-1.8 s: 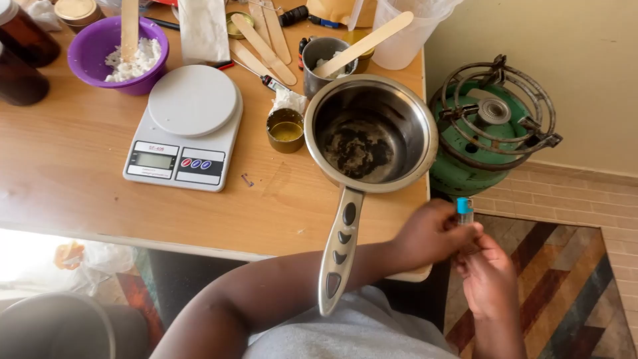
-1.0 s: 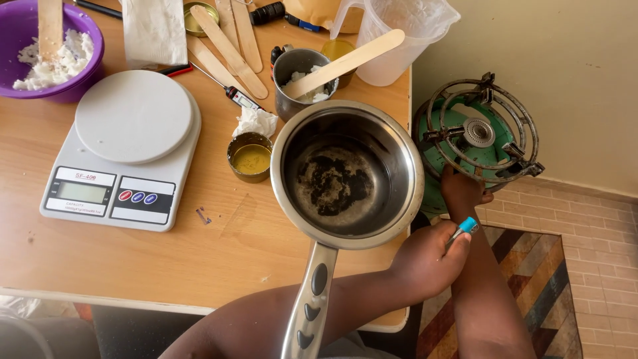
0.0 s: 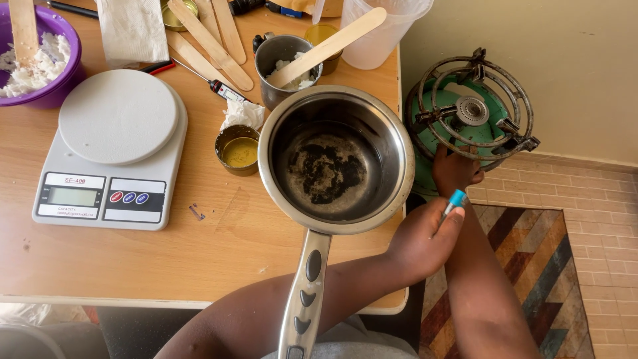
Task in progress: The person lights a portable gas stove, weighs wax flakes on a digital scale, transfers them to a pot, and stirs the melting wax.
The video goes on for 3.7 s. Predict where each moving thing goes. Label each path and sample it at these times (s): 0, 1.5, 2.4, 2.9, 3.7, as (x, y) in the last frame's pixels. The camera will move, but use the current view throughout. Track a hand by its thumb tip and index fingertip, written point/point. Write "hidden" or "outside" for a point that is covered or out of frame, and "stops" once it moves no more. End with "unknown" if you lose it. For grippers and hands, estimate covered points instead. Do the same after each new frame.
clear lighter with blue top: (452, 207) (586, 194) (226, 228) (220, 208) (220, 208)
steel saucepan with long handle: (336, 161) (336, 161) (345, 168) (402, 159) (529, 73)
left hand: (454, 208)/(451, 232) (489, 246)/(473, 236) (230, 246)/(214, 221) (305, 273)/(301, 251) (314, 266)/(313, 261)
right hand: (445, 147)/(459, 156) (602, 178)/(571, 178) (324, 305)/(301, 302) (449, 293)/(424, 274) (547, 161)/(528, 147)

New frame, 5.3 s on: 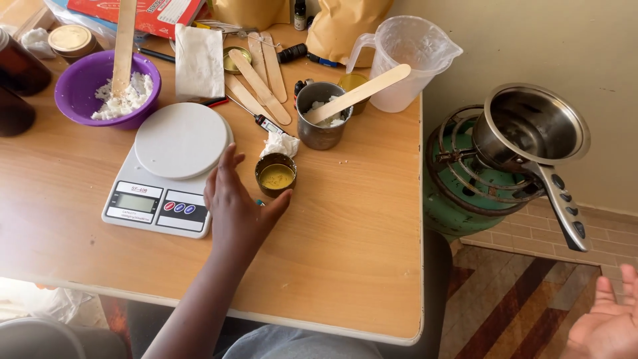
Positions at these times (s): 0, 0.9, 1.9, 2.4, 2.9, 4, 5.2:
small open gold tin of yellow wax: (276, 175) (447, 243) (512, 123) stops
crumpled white tissue: (280, 145) (280, 145) (280, 145) (280, 145) (287, 152) (351, 160) (284, 266)
left hand: (288, 194)/(234, 150) (460, 287)/(426, 183) (432, 232)/(435, 221) (313, 162)/(310, 152) (282, 158)/(285, 150) (236, 118)/(242, 116) (244, 133)/(247, 138)
right hand: outside (440, 283)/(487, 215) (554, 104)/(589, 74) (425, 247)/(422, 234) (335, 207)/(338, 190) (355, 168)/(346, 156) (290, 282)/(277, 267)

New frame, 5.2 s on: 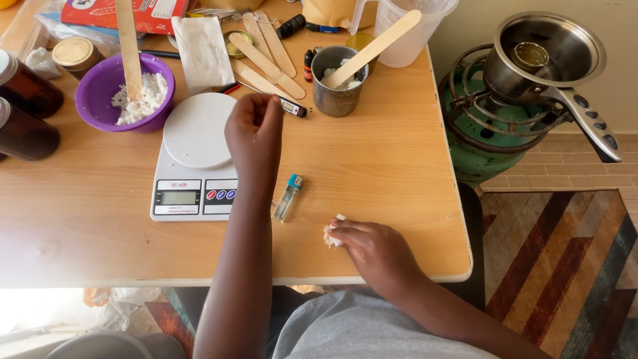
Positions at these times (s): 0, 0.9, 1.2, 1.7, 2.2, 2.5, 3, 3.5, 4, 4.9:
clear lighter with blue top: (288, 197) (250, 93) (246, 106) (238, 105) (300, 132) (320, 157) stops
crumpled white tissue: (334, 232) (383, 236) (314, 236) (290, 166) (289, 259) (318, 233) (323, 218) (202, 142) (163, 181) (349, 193)
white digital kitchen scale: (199, 158) (199, 158) (199, 158) (199, 158) (199, 158) (199, 158) (199, 158) (225, 159) stops
left hand: (278, 108)/(280, 113) (260, 104)/(239, 89) (252, 112)/(237, 95) (238, 108)/(222, 92) (298, 144)/(293, 122) (301, 152)/(292, 135) (192, 210)/(143, 196) (224, 224)/(161, 194) (220, 223)/(156, 193) (188, 226)/(168, 226)
right hand: (345, 245)/(329, 234) (385, 240)/(384, 227) (322, 260)/(319, 237) (299, 174)/(291, 164) (309, 255)/(288, 259) (327, 240)/(321, 223) (335, 216)/(328, 203) (216, 149)/(205, 137) (198, 188)/(183, 183) (361, 181)/(350, 173)

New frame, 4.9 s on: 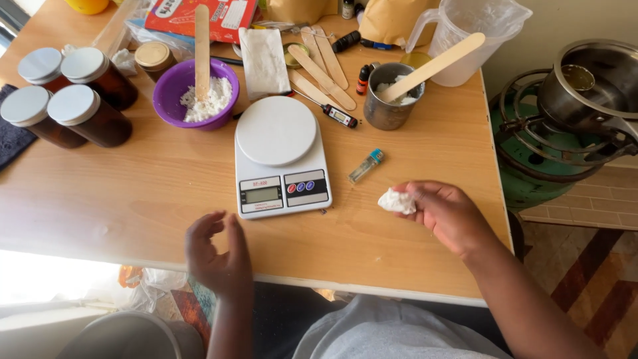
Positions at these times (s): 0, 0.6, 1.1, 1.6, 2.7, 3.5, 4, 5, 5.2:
clear lighter with blue top: (366, 166) (366, 166) (366, 166) (366, 166) (366, 166) (366, 166) (366, 166) (341, 161) (329, 156)
crumpled white tissue: (397, 201) (382, 244) (275, 256) (170, 158) hidden (150, 83) stops
white digital kitchen scale: (282, 157) (282, 157) (282, 157) (282, 157) (282, 157) (283, 153) (266, 150) stops
left hand: (243, 216)/(226, 213) (392, 256)/(386, 238) (258, 268)/(274, 253) (165, 164)/(166, 169) (151, 109)/(138, 92) (337, 202)/(257, 178) (297, 195)/(214, 167) (347, 169)/(342, 157) (341, 161)/(333, 168)
right hand: (409, 191)/(396, 183) (389, 238)/(388, 234) (383, 260)/(376, 255) (371, 266)/(365, 265) (366, 263)/(363, 263) (381, 274)/(376, 274) stops

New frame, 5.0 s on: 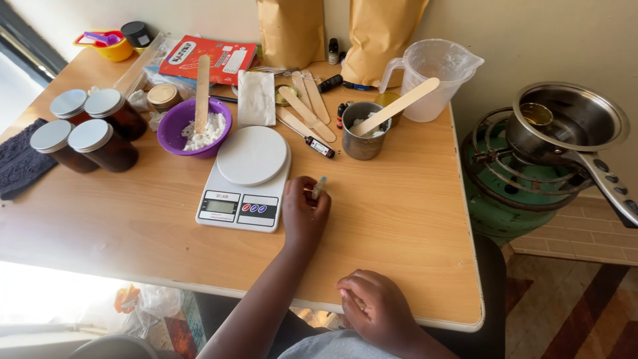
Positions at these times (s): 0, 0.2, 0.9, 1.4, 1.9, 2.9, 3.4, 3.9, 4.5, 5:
clear lighter with blue top: (318, 187) (306, 183) (296, 108) stops
steel mug of wax flakes: (365, 130) (365, 130) (365, 130) (363, 128) (364, 131) (357, 166) (361, 165) stops
wooden stirring stick: (396, 106) (396, 106) (396, 106) (396, 106) (396, 106) (370, 125) (387, 157) (385, 148) (394, 161) (391, 159)
left hand: (320, 194)/(316, 184) (313, 186)/(305, 192) (324, 144)/(301, 115) (354, 145)/(333, 118) (360, 145)/(338, 114) (329, 134)/(323, 151) (333, 139)/(324, 154) (330, 141)/(321, 153) stops
right hand: (344, 290)/(338, 290) (343, 290)/(339, 290) (347, 290)/(342, 290) (375, 205)/(372, 206) (376, 151)/(403, 118) (370, 164)/(392, 99) (406, 141)/(389, 152) (397, 145)/(387, 154) (409, 158)/(404, 163) (404, 158)/(402, 161)

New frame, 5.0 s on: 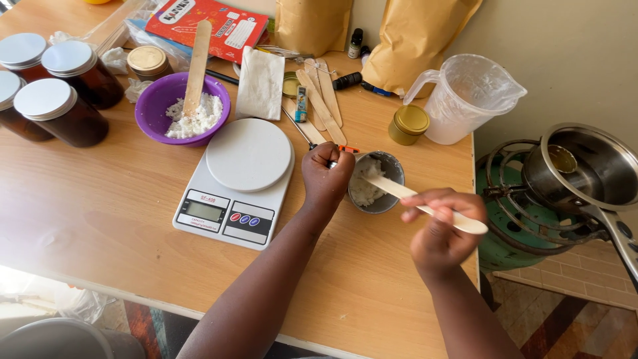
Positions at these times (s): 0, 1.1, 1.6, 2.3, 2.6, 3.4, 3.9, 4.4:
wooden stirring stick: (424, 203) (428, 214) (429, 202) (425, 199) (428, 206) (409, 203) (421, 208) (430, 177)
left hand: (342, 159)/(331, 171) (345, 161)/(334, 173) (342, 160)/(331, 172) (343, 161)/(331, 172) (343, 161)/(333, 172) (343, 162)/(333, 172) (343, 161)/(332, 172) (351, 142)/(344, 168)
right hand: (444, 209)/(435, 207) (437, 216)/(436, 216) (451, 220)/(443, 211) (438, 208)/(433, 204) (451, 228)/(443, 214) (413, 205)/(411, 204) (433, 211)/(424, 205) (467, 177)/(456, 163)

